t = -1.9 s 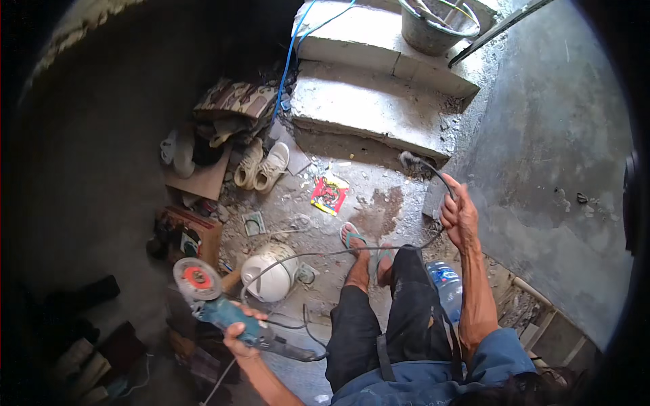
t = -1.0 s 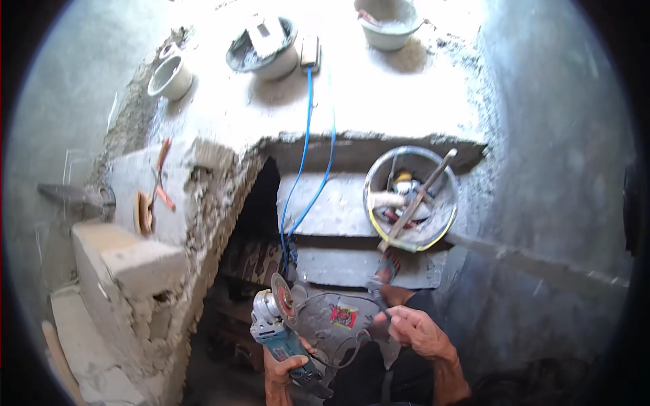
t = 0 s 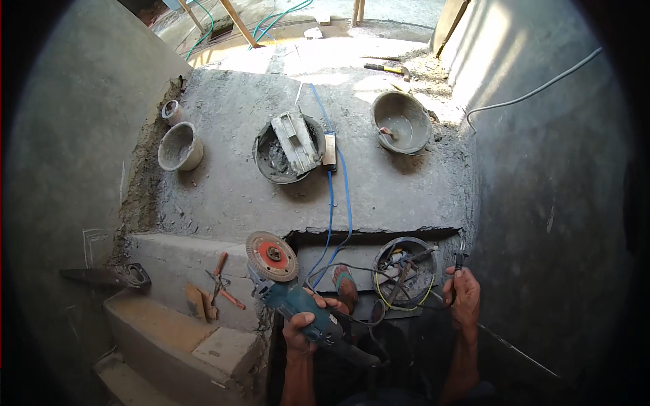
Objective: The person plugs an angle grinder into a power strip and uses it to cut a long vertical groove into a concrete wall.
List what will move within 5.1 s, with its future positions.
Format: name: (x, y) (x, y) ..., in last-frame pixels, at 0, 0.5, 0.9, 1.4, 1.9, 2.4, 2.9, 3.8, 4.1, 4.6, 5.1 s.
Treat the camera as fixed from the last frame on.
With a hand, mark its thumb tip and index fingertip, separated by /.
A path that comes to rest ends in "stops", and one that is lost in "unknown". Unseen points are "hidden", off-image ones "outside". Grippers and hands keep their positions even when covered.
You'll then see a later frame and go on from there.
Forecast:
teal angle grinder: (298, 304) (289, 266) (336, 237) (343, 232) (370, 223) (399, 214) (380, 198) (384, 123) (377, 141) (370, 185) (322, 175)
black power plug with cord: (460, 257) (547, 193) (491, 142) (373, 96) (258, 174) (257, 141) (255, 127) (190, 119) (174, 152) (231, 105) (352, 59)
mortar bucket with plastering float: (289, 148) (289, 148) (289, 148) (289, 148) (291, 151) (290, 151) (285, 150) (221, 139) stops
left hand: (306, 315)/(311, 292) (303, 278)/(310, 258) (355, 257)/(362, 244) (359, 241)/(352, 238) (398, 255)/(390, 246) (397, 228)/(389, 216) (380, 212)/(370, 203) (374, 189)/(367, 186) (370, 192)/(363, 191) (365, 206)/(359, 204) (316, 192)/(328, 188)
right hand: (457, 269)/(444, 273) (541, 204)/(527, 200) (486, 148)/(483, 163) (366, 98)/(377, 118) (250, 178)/(259, 188) (252, 146)/(262, 159) (248, 132)/(260, 143) (185, 126)/(197, 131) (175, 152)/(180, 148) (224, 106)/(247, 112) (352, 57)/(361, 70)

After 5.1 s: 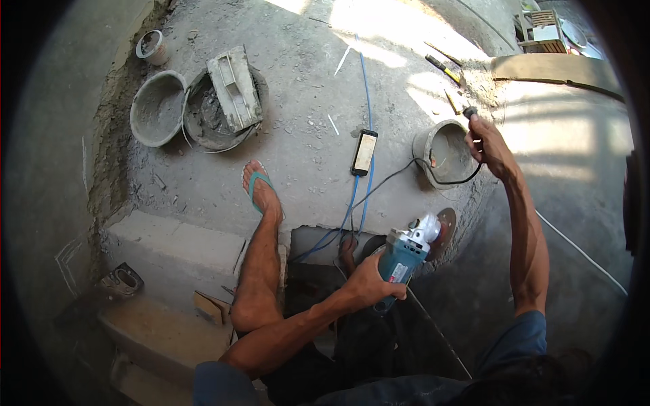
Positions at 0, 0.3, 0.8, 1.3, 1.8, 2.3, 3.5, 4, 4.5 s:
teal angle grinder: (402, 260) (321, 194) (288, 187) (299, 186) (295, 190) (294, 189) (281, 182) (277, 184) (354, 108)
black power plug with cord: (470, 114) (382, 211) (373, 151) (379, 162) (367, 153) (378, 162) (368, 141) (363, 136) hidden
power strip with blue cable: (365, 152) (365, 152) (365, 146) (342, 150) (347, 147) (365, 153) (363, 156) (358, 150) hidden
left hand: (403, 294)/(401, 269) (346, 223)/(338, 204) (315, 215)/(311, 197) (328, 213)/(322, 192) (326, 210)/(320, 197) (326, 210)/(322, 198) (309, 204)/(309, 189) (302, 206)/(308, 198) (369, 181)/(397, 163)
right hand: (473, 114)/(471, 132) (381, 214)/(389, 234) (352, 159)/(375, 157) (363, 164)/(369, 166) (342, 164)/(363, 159) (377, 165)/(380, 169) (370, 142)/(372, 144) (361, 140)/(371, 132) (323, 317)/(327, 263)

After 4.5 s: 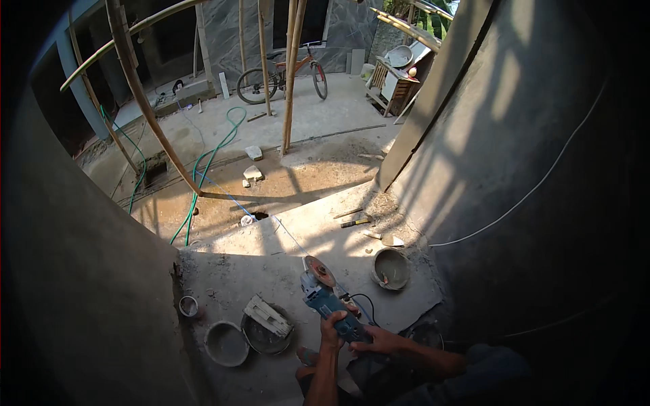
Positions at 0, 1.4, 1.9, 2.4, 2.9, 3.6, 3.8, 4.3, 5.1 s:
teal angle grinder: (329, 304) (417, 168) (437, 161) (427, 150) (445, 147) (469, 159) (471, 170) (465, 188) (420, 173)
left hand: (342, 314)/(347, 306) (417, 178)/(422, 189) (441, 178)/(432, 188) (430, 161)/(428, 176) (448, 157)/(447, 171) (473, 174)/(471, 184) (476, 184)/(474, 195) (472, 201)/(468, 211) (428, 166)/(428, 177)
right hand: (353, 341)/(351, 338) (417, 196)/(402, 204) (414, 176)/(415, 188) (395, 155)/(403, 165) (421, 156)/(428, 161) (455, 172)/(458, 182) (458, 185)/(462, 193) (453, 196)/(453, 210) (479, 228)/(458, 248)

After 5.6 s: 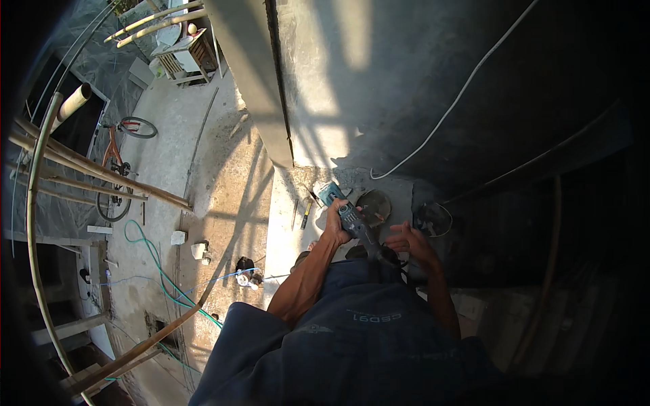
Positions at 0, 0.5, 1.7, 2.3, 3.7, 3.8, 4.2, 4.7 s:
teal angle grinder: (342, 208) (387, 181) (410, 171) (426, 177) (435, 190) (434, 192) (432, 193) (427, 192)
left hand: (345, 200)/(355, 205) (396, 179)/(401, 184) (420, 167)/(433, 180) (389, 266)/(388, 275) (588, 165)/(593, 147) (574, 164)/(576, 148) (390, 252)/(379, 253) (389, 264)/(387, 267)
right hand: (408, 220)/(394, 226) (414, 192)/(403, 206) (432, 196)/(433, 190) (438, 190)/(442, 190) (446, 203)/(448, 203) (446, 203)/(448, 204) (447, 202)/(448, 203) (440, 200)/(441, 198)

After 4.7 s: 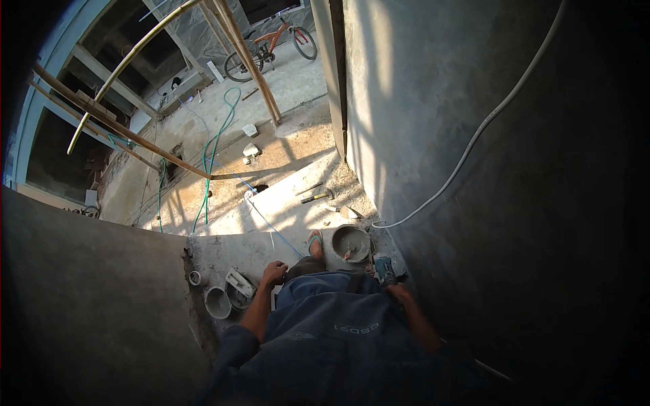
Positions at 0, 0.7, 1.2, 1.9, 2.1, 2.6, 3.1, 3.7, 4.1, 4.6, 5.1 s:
teal angle grinder: (385, 271) (381, 257) (368, 224) (364, 217) (361, 218) (365, 217) (355, 215) (352, 213) (356, 213) stops
left hand: (287, 265)/(287, 267) (285, 270)/(285, 271) (300, 265)/(293, 263) (318, 263)/(306, 249) (335, 237)/(327, 233) (365, 228)/(358, 224) (355, 220)/(358, 225) (355, 212)/(354, 220) (361, 218)/(360, 221) (361, 214)/(362, 217) (361, 213)/(360, 216)
right hand: (385, 289)/(390, 291) (378, 279)/(382, 281) (363, 245)/(373, 241) (353, 229)/(357, 229) (351, 230)/(358, 231) (346, 232)/(359, 228) (348, 232)/(352, 233) (338, 233)/(340, 233) (344, 232)/(346, 235) (343, 227)/(345, 231) (343, 225)/(346, 230)

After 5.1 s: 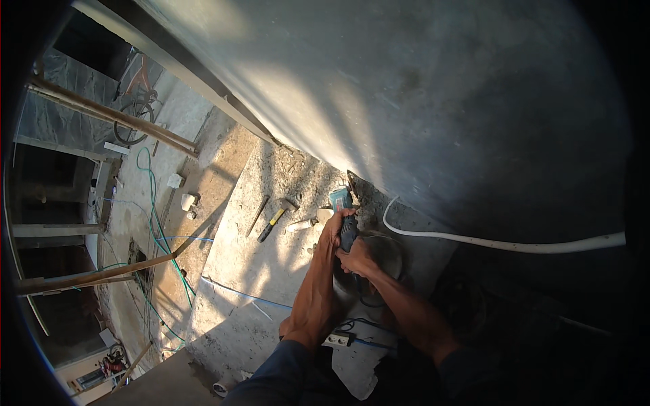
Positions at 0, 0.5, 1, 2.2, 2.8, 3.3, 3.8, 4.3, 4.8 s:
teal angle grinder: (343, 208) (344, 208) (346, 210) (345, 212) (343, 215) (342, 212) (347, 214) (349, 213) (362, 214)
left hand: (352, 209)/(354, 212) (352, 210)/(353, 214) (355, 210)/(356, 214) (354, 212)/(356, 217) (354, 213)/(354, 220) (352, 211)/(356, 214) (343, 211)/(361, 214) (345, 217)/(365, 223) (375, 222)/(373, 231)
right hand: (337, 250)/(347, 252) (337, 251)/(340, 254) (338, 252)/(343, 256) (340, 251)/(344, 256) (346, 257)/(354, 263) (343, 252)/(350, 261) (357, 228)/(348, 243) (348, 245)/(352, 251) (358, 251)/(367, 251)

